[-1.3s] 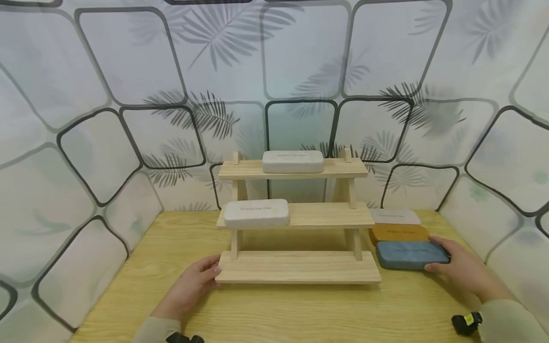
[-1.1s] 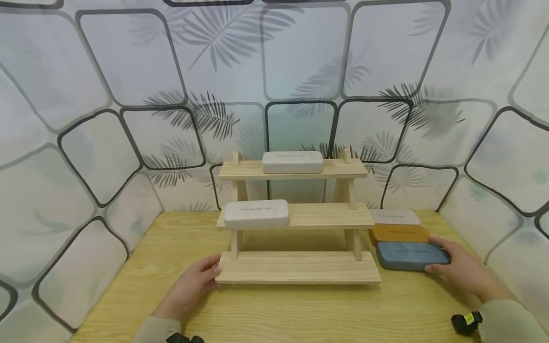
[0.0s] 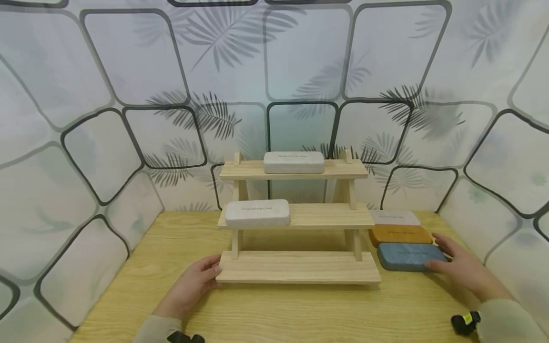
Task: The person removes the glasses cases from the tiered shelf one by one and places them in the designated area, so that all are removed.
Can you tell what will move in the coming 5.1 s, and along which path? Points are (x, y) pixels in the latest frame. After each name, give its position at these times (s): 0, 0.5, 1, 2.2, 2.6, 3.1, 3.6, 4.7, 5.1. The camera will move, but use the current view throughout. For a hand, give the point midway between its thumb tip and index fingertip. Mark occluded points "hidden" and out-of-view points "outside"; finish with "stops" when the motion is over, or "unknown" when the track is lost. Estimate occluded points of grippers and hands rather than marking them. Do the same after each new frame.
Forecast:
right hand: (427, 246) (416, 230) (389, 222) (336, 219) (321, 218) (298, 212) (284, 207) (277, 210) (282, 213)

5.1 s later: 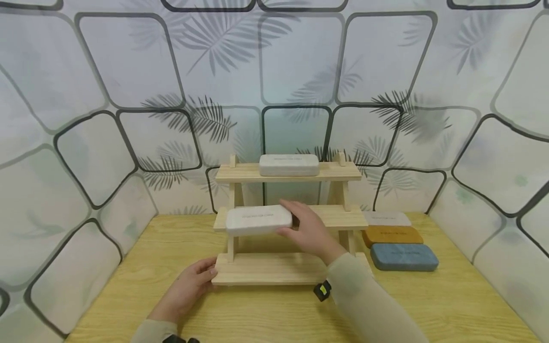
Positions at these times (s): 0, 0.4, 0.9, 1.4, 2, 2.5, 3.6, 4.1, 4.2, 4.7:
white glasses case: (259, 219) (273, 220) (296, 217) (321, 218) (344, 222) (359, 226) (395, 237) (408, 249) (410, 251) (419, 262)
right hand: (277, 215) (291, 215) (316, 214) (341, 216) (366, 220) (379, 224) (416, 237) (427, 247) (430, 250) (440, 259)

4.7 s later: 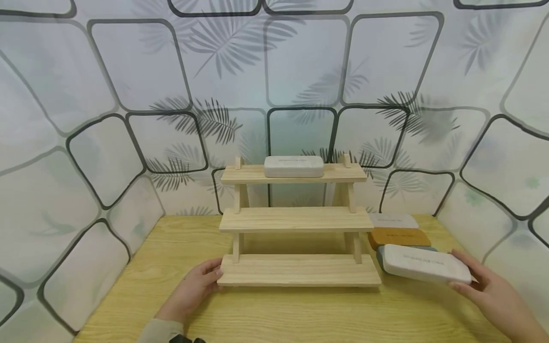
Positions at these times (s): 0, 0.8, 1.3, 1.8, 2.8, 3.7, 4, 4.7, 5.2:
white glasses case: (426, 265) (424, 279) (424, 282) (426, 282) (427, 278) (427, 278) (426, 278) (418, 283) (418, 283)
right hand: (448, 261) (447, 272) (447, 278) (445, 280) (446, 276) (444, 276) (448, 274) (455, 265) (445, 254)

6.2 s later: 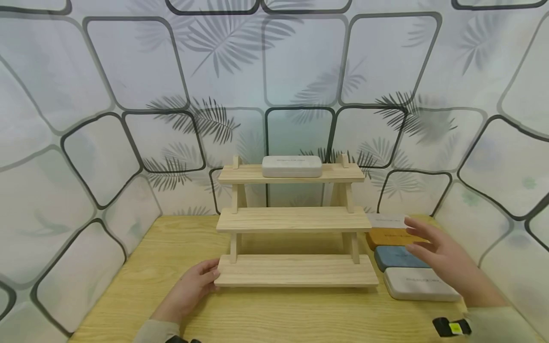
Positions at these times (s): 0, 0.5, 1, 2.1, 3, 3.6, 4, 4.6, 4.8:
right hand: (405, 230) (387, 223) (375, 213) (344, 183) (319, 163) (313, 160) (309, 159) (307, 162) (306, 163)

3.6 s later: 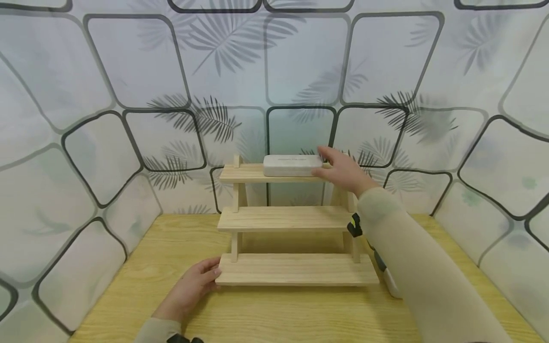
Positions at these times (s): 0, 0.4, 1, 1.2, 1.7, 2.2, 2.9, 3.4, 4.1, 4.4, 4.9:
white glasses case: (293, 165) (293, 165) (293, 165) (293, 165) (293, 166) (300, 170) (313, 177) (334, 189) (367, 213) (380, 222) (395, 235)
right hand: (314, 159) (311, 158) (308, 161) (308, 162) (309, 164) (314, 169) (329, 177) (350, 189) (384, 214) (396, 224) (413, 237)

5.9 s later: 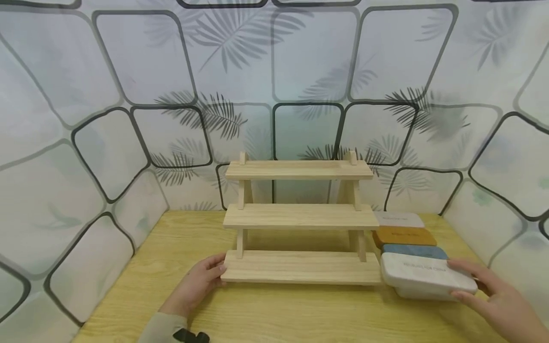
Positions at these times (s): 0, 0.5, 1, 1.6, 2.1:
white glasses case: (428, 274) (449, 295) (450, 313) stops
right hand: (447, 273) (466, 289) (466, 301) (466, 305) (465, 307)

